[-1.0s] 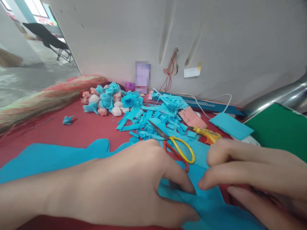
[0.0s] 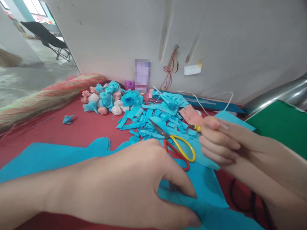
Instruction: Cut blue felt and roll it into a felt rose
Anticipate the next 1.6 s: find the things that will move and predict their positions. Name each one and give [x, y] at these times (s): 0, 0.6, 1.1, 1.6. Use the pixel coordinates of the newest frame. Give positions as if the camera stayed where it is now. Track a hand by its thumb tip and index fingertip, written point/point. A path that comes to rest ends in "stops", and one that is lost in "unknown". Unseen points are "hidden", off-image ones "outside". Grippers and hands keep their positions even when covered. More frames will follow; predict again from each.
left hand: [194, 216]/[169, 221] [191, 212]/[179, 223] [195, 216]/[189, 229] [192, 211]/[192, 227]
right hand: [213, 119]/[228, 134] [218, 111]/[228, 105] [211, 112]/[217, 106] [205, 125]/[199, 115]

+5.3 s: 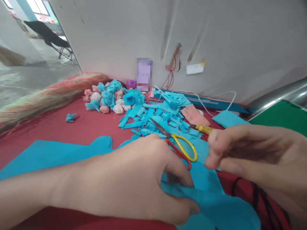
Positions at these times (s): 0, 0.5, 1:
scalloped blue felt strip: [213, 206] [231, 203] [237, 181]
left hand: [190, 206]/[164, 206] [205, 193]/[189, 198] [213, 181]/[207, 184]
right hand: [205, 164]/[224, 164] [217, 127]/[222, 131] [213, 116]/[215, 111]

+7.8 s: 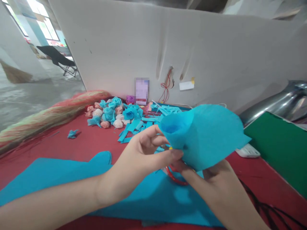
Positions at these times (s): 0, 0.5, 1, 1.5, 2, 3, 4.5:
scalloped blue felt strip: [199, 135] [195, 135] [178, 139] [177, 140] [188, 138] [164, 133] [161, 135]
left hand: [185, 154]/[176, 149] [187, 158]/[176, 145] [192, 163]/[184, 156] [193, 171]/[184, 159] [188, 162]/[179, 158] [187, 157]/[177, 156] [182, 156]/[164, 152]
right hand: [172, 162]/[169, 157] [175, 160]/[181, 179] [169, 164]/[156, 163] [170, 165]/[156, 164] [175, 157]/[174, 180] [173, 160]/[168, 165] [180, 163]/[173, 174]

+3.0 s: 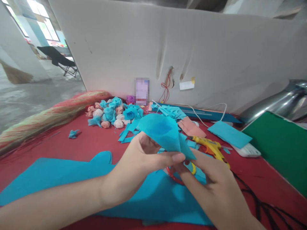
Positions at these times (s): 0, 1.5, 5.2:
scalloped blue felt strip: [165, 133] [162, 134] [166, 115]
left hand: [188, 157]/[178, 156] [182, 156]/[165, 152] [184, 134]/[154, 143]
right hand: [174, 160]/[168, 165] [180, 163]/[174, 174] unknown

